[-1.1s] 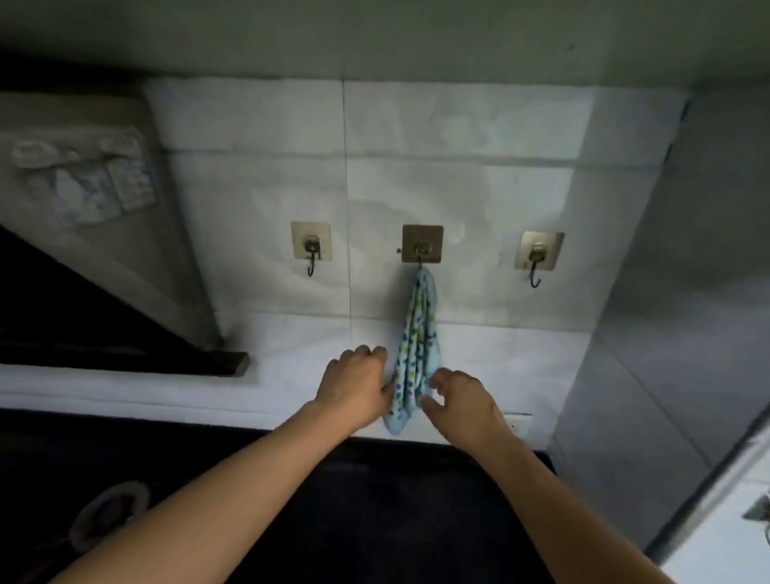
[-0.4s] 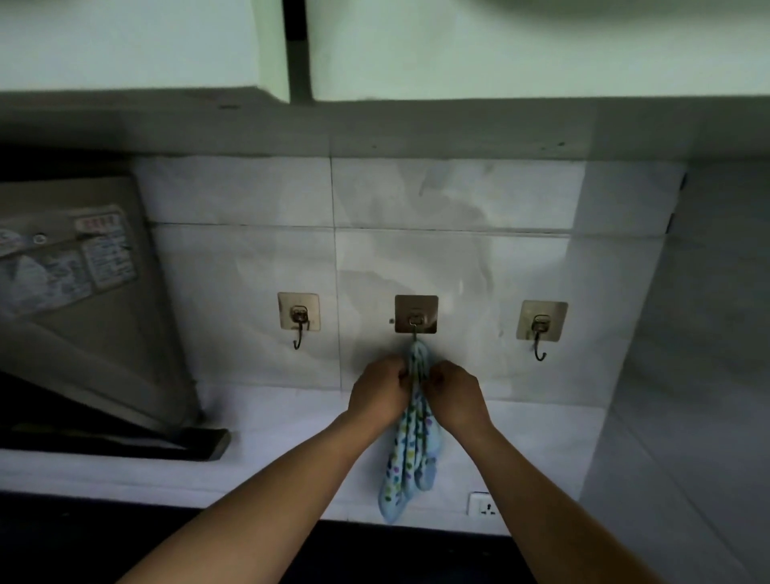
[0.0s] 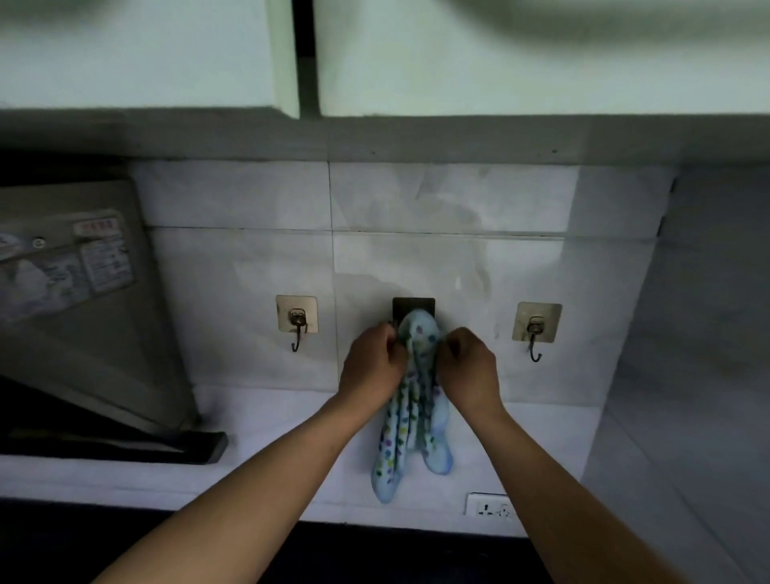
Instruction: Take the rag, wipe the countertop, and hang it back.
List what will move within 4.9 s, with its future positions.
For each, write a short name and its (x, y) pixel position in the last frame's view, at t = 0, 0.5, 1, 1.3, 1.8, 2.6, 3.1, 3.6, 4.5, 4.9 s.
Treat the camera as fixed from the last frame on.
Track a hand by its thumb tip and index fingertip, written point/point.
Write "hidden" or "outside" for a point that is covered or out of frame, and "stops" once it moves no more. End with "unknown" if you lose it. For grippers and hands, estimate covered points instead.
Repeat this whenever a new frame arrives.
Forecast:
light blue polka-dot rag: (414, 407) (417, 472) outside outside outside outside outside outside outside outside
left hand: (396, 346)/(396, 354) (381, 407)/(378, 416) outside outside outside outside outside outside outside outside
right hand: (448, 344)/(448, 358) (455, 408)/(458, 422) outside outside outside outside outside outside outside outside

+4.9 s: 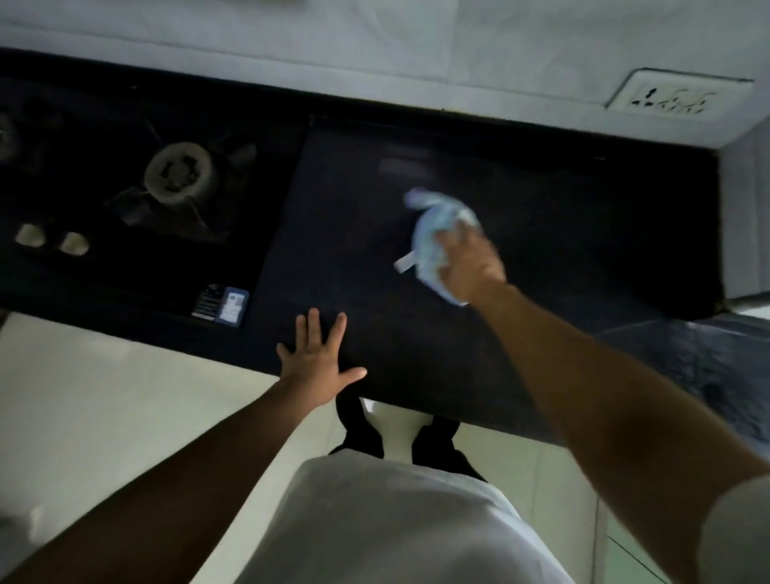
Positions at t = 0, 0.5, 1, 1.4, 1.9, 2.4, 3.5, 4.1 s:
light blue polka-dot rag: (438, 241) (397, 291) (555, 334) (424, 330) (394, 327) (501, 222) outside outside
left hand: (364, 367)/(339, 312) (365, 369)/(338, 314) (364, 366)/(338, 313) (343, 372)/(339, 322) (375, 284)/(379, 290) (592, 52)/(590, 42) outside outside
right hand: (437, 269)/(437, 237) (381, 352)/(382, 304) (496, 343)/(542, 320) (406, 387)/(401, 367) (395, 304)/(416, 275) (669, 109)/(684, 139) outside outside

